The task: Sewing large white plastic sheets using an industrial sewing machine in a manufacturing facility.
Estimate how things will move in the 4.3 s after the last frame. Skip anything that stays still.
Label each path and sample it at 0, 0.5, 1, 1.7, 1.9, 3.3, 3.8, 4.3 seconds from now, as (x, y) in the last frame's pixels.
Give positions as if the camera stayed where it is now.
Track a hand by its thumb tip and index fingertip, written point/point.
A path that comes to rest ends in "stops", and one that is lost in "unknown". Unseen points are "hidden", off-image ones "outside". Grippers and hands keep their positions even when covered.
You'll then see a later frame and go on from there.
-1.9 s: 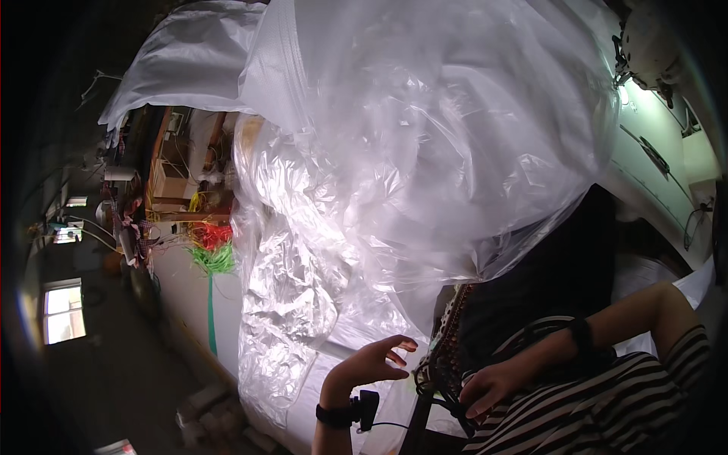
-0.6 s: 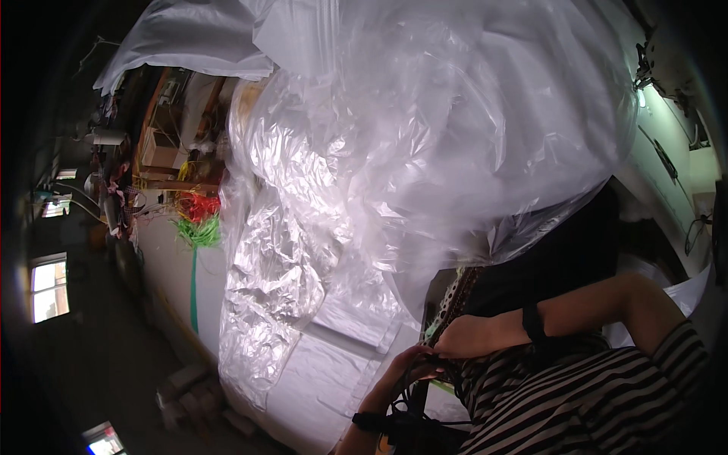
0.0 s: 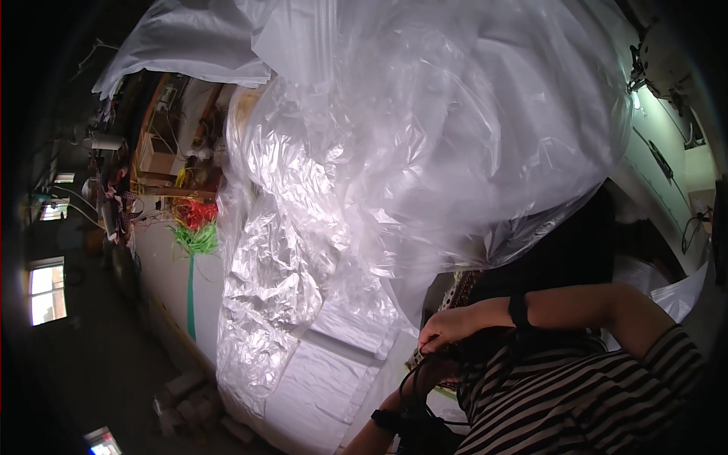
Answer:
left hand: (449, 366)/(454, 362) (444, 363)/(451, 361) (452, 365)/(458, 359) (465, 368)/(475, 366) (458, 361)/(469, 353) (441, 366)/(452, 359) (448, 365)/(455, 352) (442, 370)/(451, 353)
right hand: (424, 353)/(429, 352) (446, 359)/(436, 357) (414, 333)/(411, 336) (409, 342)/(407, 344) (414, 306)/(406, 310) (444, 361)/(437, 352) (429, 375)/(420, 366) (435, 374)/(418, 363)

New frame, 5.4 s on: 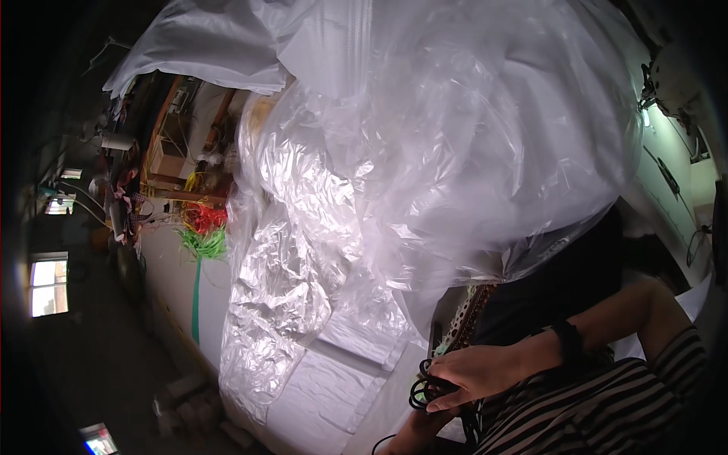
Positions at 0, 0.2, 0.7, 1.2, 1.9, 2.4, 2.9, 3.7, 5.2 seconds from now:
bundled black cable: (430, 388) (433, 388) (434, 386) (438, 386) (455, 380) (461, 371) (459, 370) (462, 374) (493, 373)
left hand: (456, 396)/(465, 389) (451, 401)/(452, 395) (447, 409)/(460, 393) (447, 397)/(465, 393) (495, 388)/(506, 377) (467, 382)/(483, 378) (460, 381)/(477, 373) (462, 379)/(479, 374) (505, 376)/(510, 368)
right hand: (433, 410)/(450, 384) (439, 411)/(447, 383) (440, 404)/(443, 390) (496, 363)/(498, 370) (458, 383)/(454, 375) (509, 322)/(514, 318) (515, 324)/(521, 324) (526, 346)/(523, 340) (466, 373)/(467, 354)

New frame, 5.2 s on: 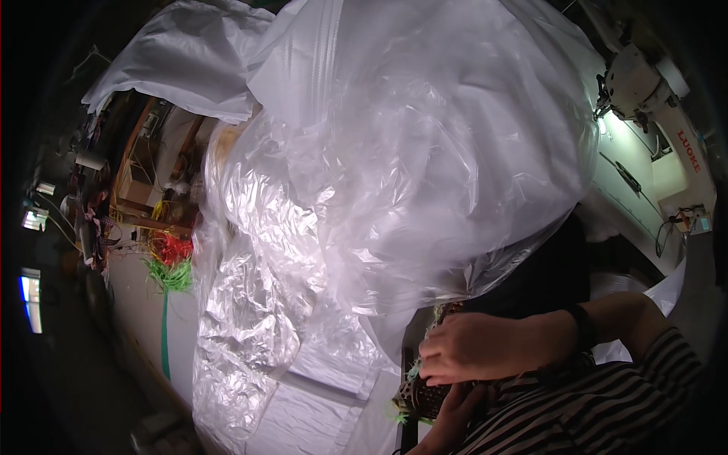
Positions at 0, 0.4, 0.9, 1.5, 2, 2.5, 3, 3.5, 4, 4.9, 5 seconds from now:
bundled black cable: (469, 388) (474, 386) (463, 383) (473, 383) (482, 382) (474, 385) (466, 382) (464, 383) stops
left hand: (481, 389)/(485, 381) (485, 388)/(487, 377) (465, 382)/(478, 393) (481, 390)/(480, 371) (480, 394)/(492, 380) (467, 386)/(485, 382) (457, 384)/(469, 385) (449, 378)/(471, 389) (447, 381)/(465, 392) (448, 378)/(462, 398) (450, 378)/(465, 401)
right hand: (439, 388)/(438, 370) (458, 388)/(462, 372) (507, 383)/(495, 379) (458, 392)/(463, 379) (491, 379)/(486, 374) (489, 368)/(477, 368) (488, 363)/(481, 362) (494, 375)/(490, 369) (482, 376)/(476, 375) (489, 376)/(476, 378) (490, 376)/(477, 377)

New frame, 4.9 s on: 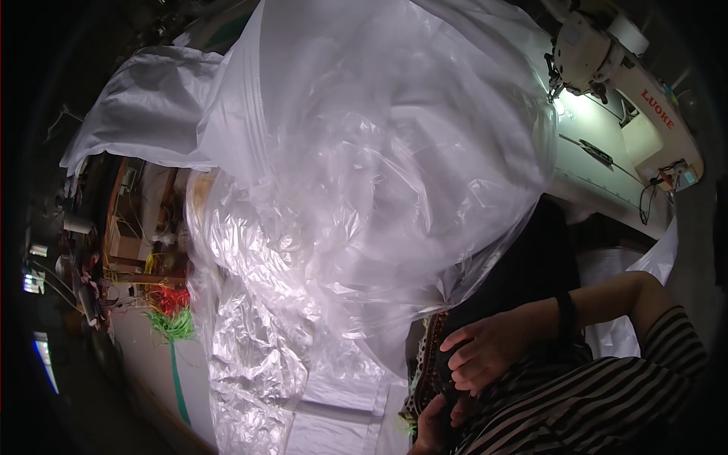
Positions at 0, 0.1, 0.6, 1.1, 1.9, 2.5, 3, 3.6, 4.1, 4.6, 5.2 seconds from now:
large white plastic sheet: (378, 148) (378, 148) (378, 148) (378, 148) (378, 148) (406, 75) (445, 75) (398, 75) (449, 82) (468, 96) (449, 128)
left hand: (439, 389)/(456, 406) (440, 390)/(459, 409) (443, 390)/(461, 413) (420, 413)/(446, 387) (609, 117)/(591, 116) (463, 138)/(458, 101) (521, 223)/(534, 203) outside (505, 362)/(498, 361) (560, 237)/(574, 213) (540, 164)/(541, 135)
right hand: (476, 384)/(463, 387) (477, 383)/(463, 387) (468, 381)/(458, 383) (463, 390)/(452, 386) (563, 282)/(558, 268) (494, 236)/(481, 215) (536, 244)/(520, 233) (503, 252)/(489, 240) (515, 264)/(499, 256) (536, 252)/(518, 247) (546, 260)/(534, 243)

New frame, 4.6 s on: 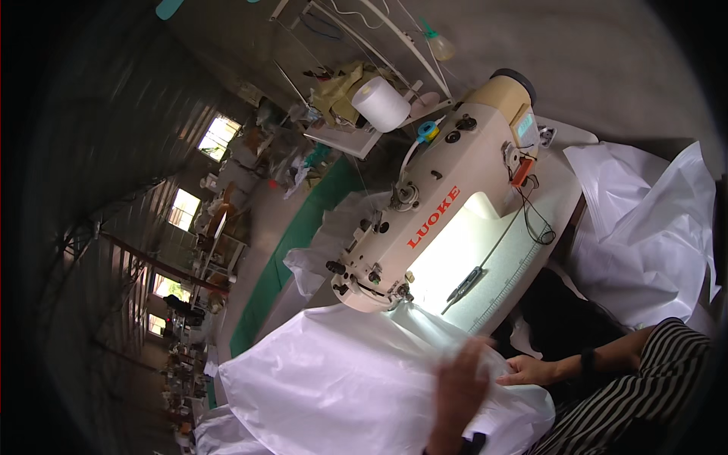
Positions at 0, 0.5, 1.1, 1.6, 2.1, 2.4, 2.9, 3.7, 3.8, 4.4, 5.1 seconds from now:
large white plastic sheet: (370, 387) (382, 405) (379, 392) (374, 395) (370, 395) (367, 393) (366, 395) (367, 395) (367, 394) (378, 392) (381, 401)
left hand: (486, 384)/(479, 363) (447, 342)/(429, 326) (443, 338)/(436, 320) (431, 329)/(426, 314) (423, 326)/(423, 312) (422, 309)/(422, 304) (422, 314)/(423, 306) (416, 328)/(414, 318) (416, 337)/(412, 326) (525, 413)/(497, 400) outside
right hand: (500, 383)/(494, 383) (505, 385)/(498, 373) (478, 350)/(484, 342) (455, 330)/(455, 325) (451, 336)/(451, 331) (444, 322)/(449, 317) (442, 322)/(438, 318) (435, 329)/(428, 318) (434, 325)/(427, 314) (523, 342)/(520, 338) (504, 408)/(504, 394)

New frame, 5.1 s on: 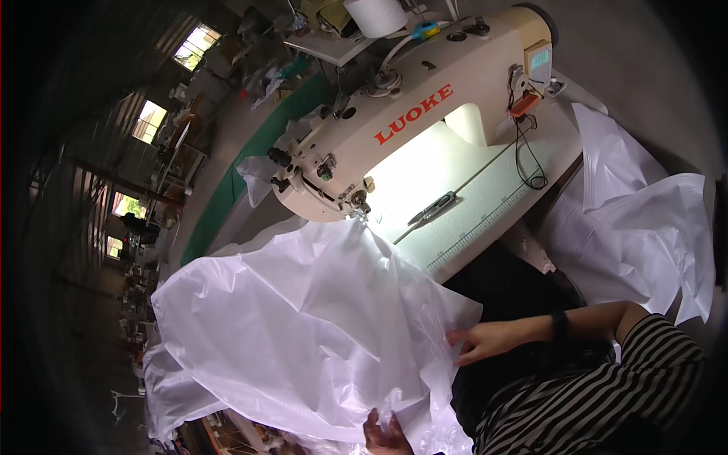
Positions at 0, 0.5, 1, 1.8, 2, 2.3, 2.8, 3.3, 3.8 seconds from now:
large white plastic sheet: (318, 336) (326, 332) (322, 344) (316, 344) (312, 344) (305, 332) (286, 306) (289, 300) (309, 318)
left hand: (392, 418)/(375, 414) (450, 419)/(441, 419) (437, 421)/(436, 420) (462, 413)/(457, 408) (464, 411)/(462, 408) (483, 403)/(484, 399) (435, 332)/(432, 328) (407, 290)/(399, 278) (387, 369)/(367, 355)
right hand: (454, 366)/(453, 350) (497, 420)/(502, 407) (483, 421)/(484, 408) (491, 432)/(491, 423) (466, 351)/(455, 365) (408, 315)/(404, 292) (411, 286)/(403, 267) (387, 252)/(400, 253) (442, 358)/(440, 350)

